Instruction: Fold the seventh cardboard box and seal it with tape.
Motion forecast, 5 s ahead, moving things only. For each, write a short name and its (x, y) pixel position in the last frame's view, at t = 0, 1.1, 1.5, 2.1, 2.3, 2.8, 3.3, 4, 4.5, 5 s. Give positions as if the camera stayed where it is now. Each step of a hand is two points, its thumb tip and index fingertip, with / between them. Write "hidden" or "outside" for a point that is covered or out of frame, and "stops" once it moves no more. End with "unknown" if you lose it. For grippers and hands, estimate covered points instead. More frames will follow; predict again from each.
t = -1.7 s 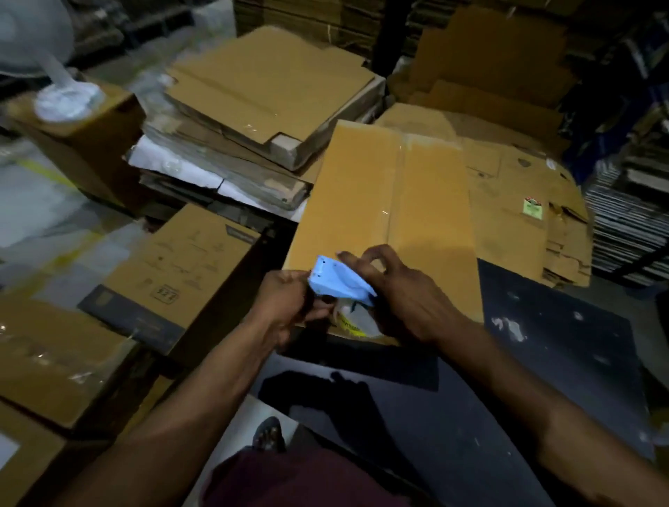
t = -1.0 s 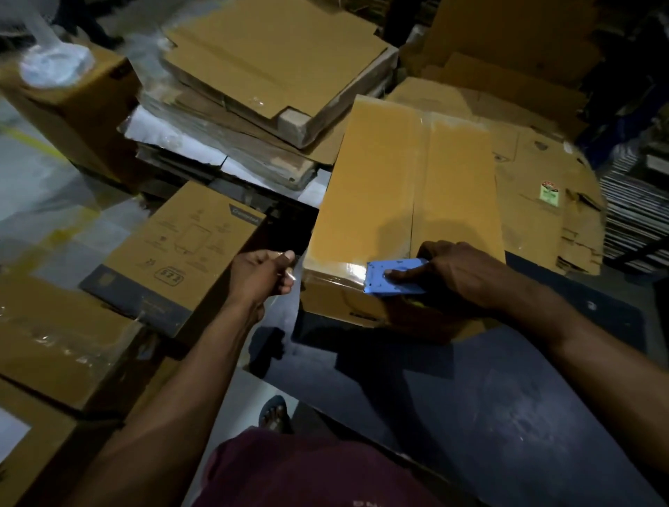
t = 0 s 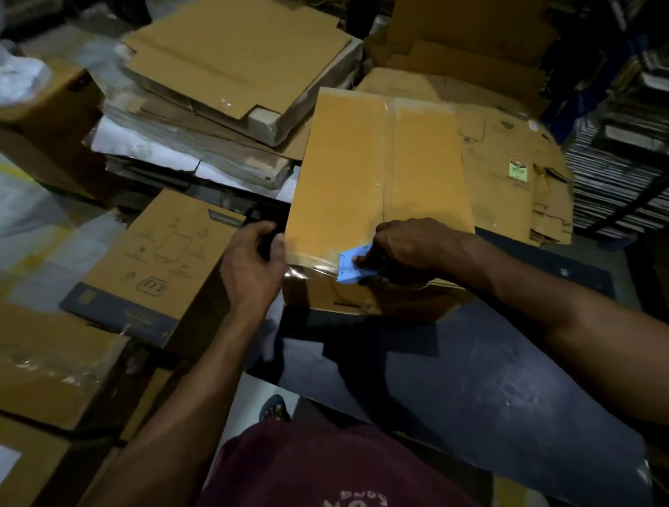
brown cardboard box: (382, 197) (385, 205) (385, 206) (397, 207) (404, 206) (422, 209) (423, 210) (406, 204) (390, 202) (357, 205)
blue tape dispenser with tape roll: (368, 267) (541, 294) (536, 299) (530, 306) (525, 351) (506, 349) (498, 341) (511, 337) stops
left hand: (282, 241)/(273, 231) (437, 317)/(429, 273) (500, 329)/(485, 282) (507, 324)/(491, 281) (502, 319)/(488, 284) (492, 313)/(487, 291) (526, 271)/(520, 260) (493, 263)/(491, 246) (492, 281)/(495, 243) (486, 281)/(493, 249)
right hand: (360, 263)/(377, 256) (533, 289)/(567, 301) unknown

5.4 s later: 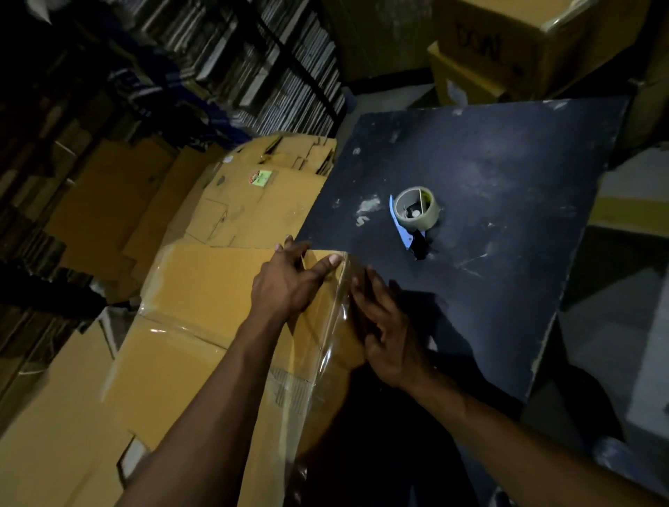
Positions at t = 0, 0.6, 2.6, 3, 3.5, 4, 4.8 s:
brown cardboard box: (240, 361) (247, 353) (230, 361) (227, 372) (220, 386) (224, 387) (220, 400)
left hand: (338, 253)/(311, 238) (339, 253)/(315, 242) (294, 307)/(279, 284) (239, 484)/(235, 456) outside/(246, 476) outside/(241, 467) outside/(245, 465)
right hand: (362, 329)/(354, 277) (338, 249)/(338, 252) (326, 318)/(322, 252) (307, 405)/(284, 334) (317, 460)/(278, 414) (319, 491)/(267, 457) outside/(269, 463)

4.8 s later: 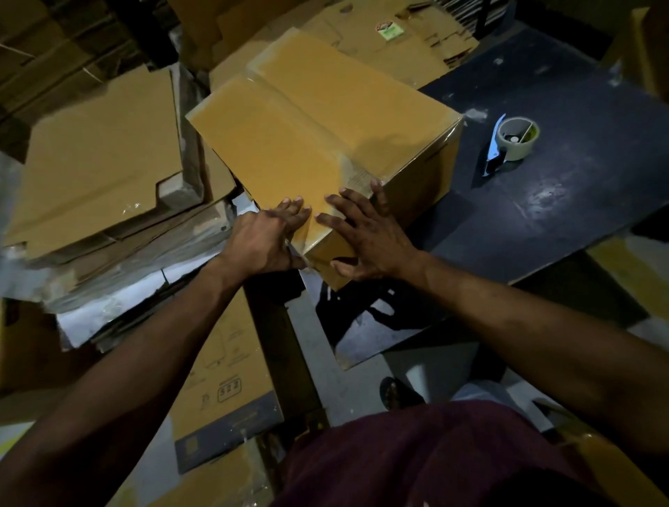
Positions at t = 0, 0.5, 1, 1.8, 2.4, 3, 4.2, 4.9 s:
brown cardboard box: (324, 146) (325, 142) (325, 138) (321, 140) (317, 137) (321, 136) outside outside
left hand: (313, 267)/(311, 200) (327, 263)/(311, 201) (329, 252)/(310, 203) (319, 244)/(302, 208) (318, 244)/(300, 209) (271, 169)/(259, 176) outside outside
right hand: (336, 261)/(325, 210) (329, 271)/(325, 210) (316, 262)/(326, 210) (325, 233)/(320, 208) (339, 235)/(322, 210) (365, 90)/(376, 74) outside outside

